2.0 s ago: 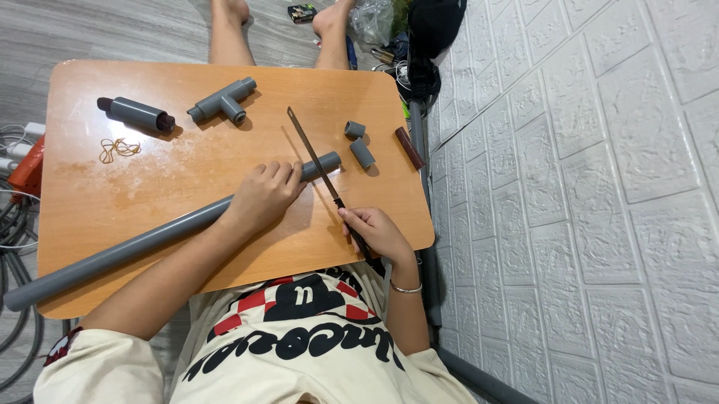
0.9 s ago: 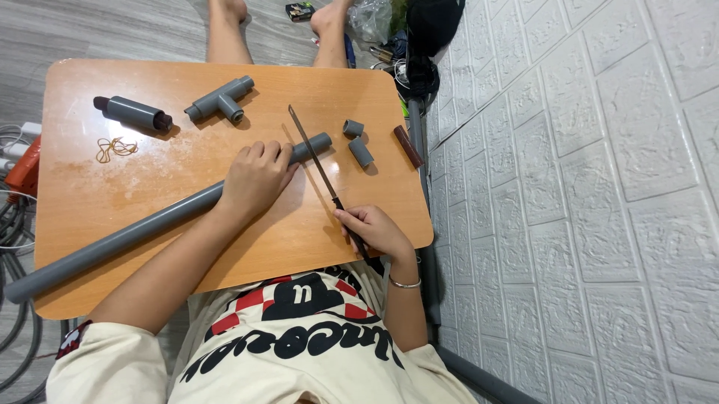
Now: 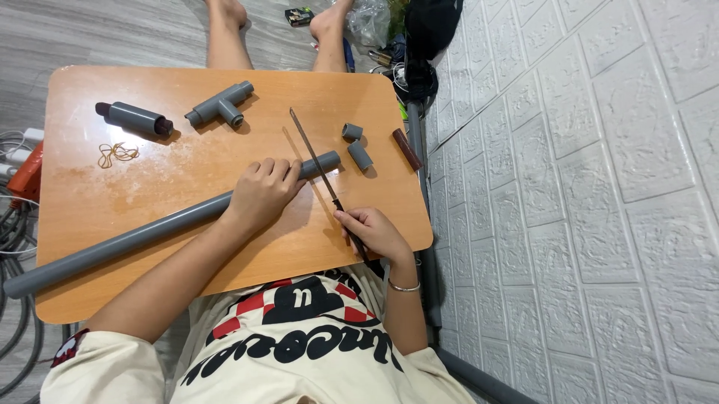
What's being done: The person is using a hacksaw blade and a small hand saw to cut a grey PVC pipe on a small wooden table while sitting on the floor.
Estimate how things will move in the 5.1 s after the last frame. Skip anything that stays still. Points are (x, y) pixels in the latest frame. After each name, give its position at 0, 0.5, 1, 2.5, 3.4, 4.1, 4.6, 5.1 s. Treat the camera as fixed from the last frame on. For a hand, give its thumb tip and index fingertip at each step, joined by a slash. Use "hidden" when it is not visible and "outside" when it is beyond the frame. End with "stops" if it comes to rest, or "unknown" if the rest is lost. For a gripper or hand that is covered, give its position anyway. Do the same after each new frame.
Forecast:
long grey PVC pipe: (174, 223) (181, 224) (166, 213) (292, 223) (272, 229) (279, 231) (279, 232) (298, 235)
hacksaw blade with black handle: (327, 182) (328, 177) (324, 180) (285, 206) (307, 229) (309, 226) (312, 229) (270, 200)
left hand: (300, 178)/(295, 160) (308, 184)/(304, 168) (294, 169)/(288, 151) (287, 234)/(294, 225) (283, 245)/(285, 227) (288, 246)/(283, 227) (288, 246)/(283, 229) (292, 259)/(288, 230)
right hand: (339, 213)/(344, 237) (341, 210)/(344, 234) (338, 214)/(344, 237) (346, 249)/(339, 239) (363, 271)/(355, 261) (361, 264)/(352, 255) (379, 266)/(362, 257) (327, 247)/(316, 244)

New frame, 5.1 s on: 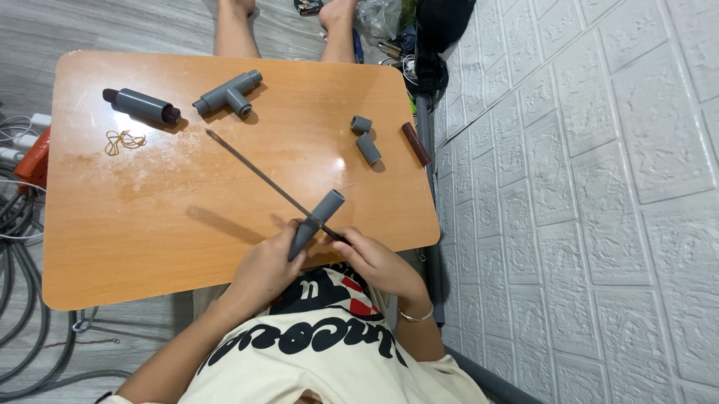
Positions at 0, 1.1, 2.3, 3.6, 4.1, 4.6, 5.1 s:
hacksaw blade with black handle: (282, 192) (293, 204) (284, 198) (293, 205) (287, 201) (284, 195) (290, 197)
right hand: (339, 241)/(327, 237) (353, 250)/(347, 226) (340, 243)/(341, 216) (345, 250)/(334, 240) (349, 241)/(362, 195) (338, 238)/(348, 200) (340, 242)/(329, 236)

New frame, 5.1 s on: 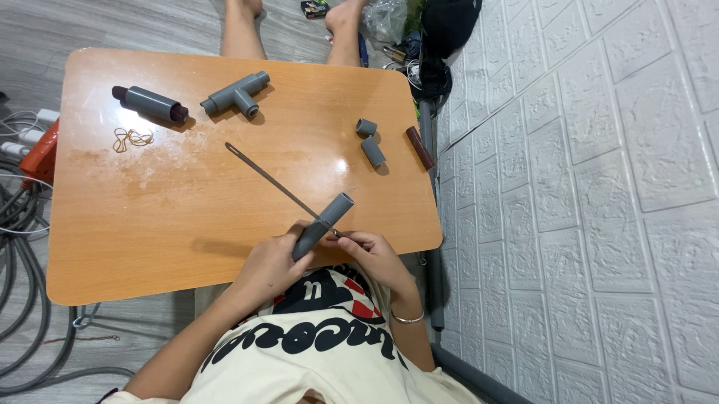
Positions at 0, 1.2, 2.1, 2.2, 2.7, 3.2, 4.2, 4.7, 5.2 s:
long grey PVC pipe: (318, 228) (316, 236) (240, 192) (241, 192) (239, 192) (248, 195) (221, 192) (249, 201) (244, 199)
hacksaw blade with black handle: (292, 196) (295, 218) (274, 184) (265, 181) (268, 178) (244, 185) (235, 191) (230, 180) (251, 195)
left hand: (309, 255)/(307, 226) (307, 267)/(305, 249) (246, 217)/(242, 202) (247, 217)/(237, 202) (241, 214)/(237, 205) (244, 229)/(234, 208) (225, 214)/(213, 200) (250, 226)/(243, 207) (249, 221)/(240, 209)
right hand: (342, 242)/(331, 236) (346, 264)/(356, 283) (330, 232)/(320, 227) (321, 229)/(315, 221) (329, 224)/(321, 220) (312, 229)/(311, 222) (309, 231)/(308, 230) (294, 228)/(294, 226) (312, 234)/(312, 238)

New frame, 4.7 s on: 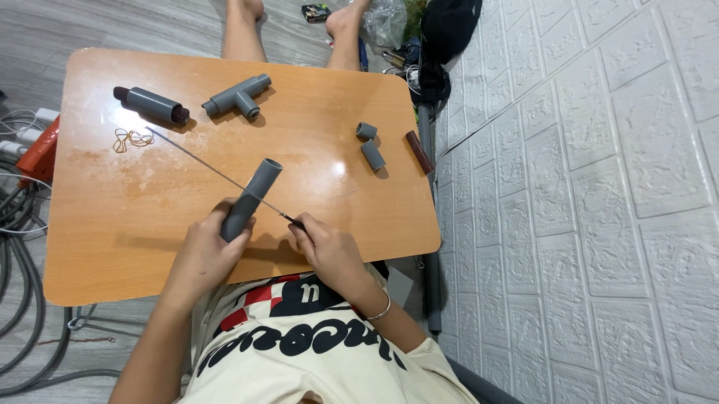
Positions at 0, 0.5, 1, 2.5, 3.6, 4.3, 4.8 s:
long grey PVC pipe: (248, 202) (244, 200) (244, 200) (288, 221) (302, 229) stops
hacksaw blade with black handle: (230, 181) (251, 195) (250, 193) (265, 206) (283, 215) (382, 207) (357, 196)
left hand: (250, 226)/(242, 208) (249, 221)/(240, 209) (247, 222)/(238, 206) (283, 254)/(271, 252) (294, 254)/(289, 231) stops
right hand: (293, 229)/(293, 228) (311, 236)/(310, 240) (312, 233)/(309, 239) (329, 241)/(335, 251) (348, 252)/(337, 245) (419, 247)/(401, 245) (396, 233)/(390, 228)

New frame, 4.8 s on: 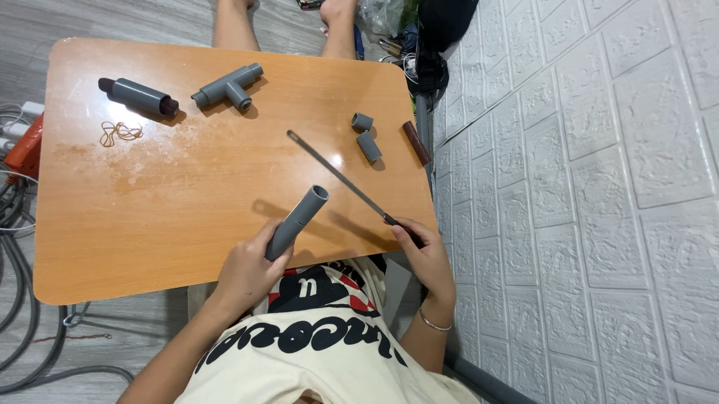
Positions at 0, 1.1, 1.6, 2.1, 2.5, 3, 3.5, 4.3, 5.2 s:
long grey PVC pipe: (294, 224) (293, 224) (293, 224) (301, 230) (265, 211) (282, 211) (264, 199) (270, 200) (246, 188)
hacksaw blade with black handle: (354, 189) (345, 208) (345, 207) (370, 193) (289, 221) (270, 201) (300, 209) (303, 207) (341, 220)
left hand: (290, 246)/(286, 224) (291, 247)/(287, 222) (290, 248)/(287, 224) (296, 254)/(294, 226) (271, 233)/(262, 225) (285, 233)/(276, 219) (272, 219)/(263, 209) (282, 223)/(267, 207) (259, 209)/(253, 198)
right hand: (395, 226)/(388, 220) (389, 239)/(383, 232) (387, 236)/(378, 233) (399, 223)/(387, 217) (347, 246)/(342, 236) (331, 229)/(331, 221) (353, 235)/(348, 229) (357, 233)/(350, 228) (385, 245)/(380, 238)

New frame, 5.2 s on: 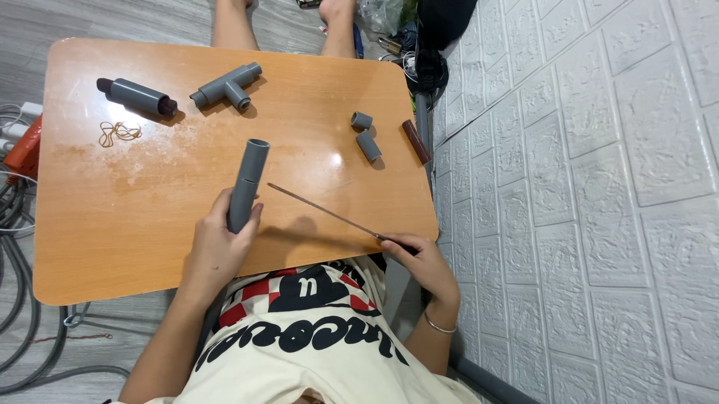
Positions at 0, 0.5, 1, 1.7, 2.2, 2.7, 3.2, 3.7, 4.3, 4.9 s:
long grey PVC pipe: (246, 187) (250, 187) (253, 189) (262, 192) (259, 191) (262, 193) (267, 195) (266, 194) (262, 194) (260, 193)

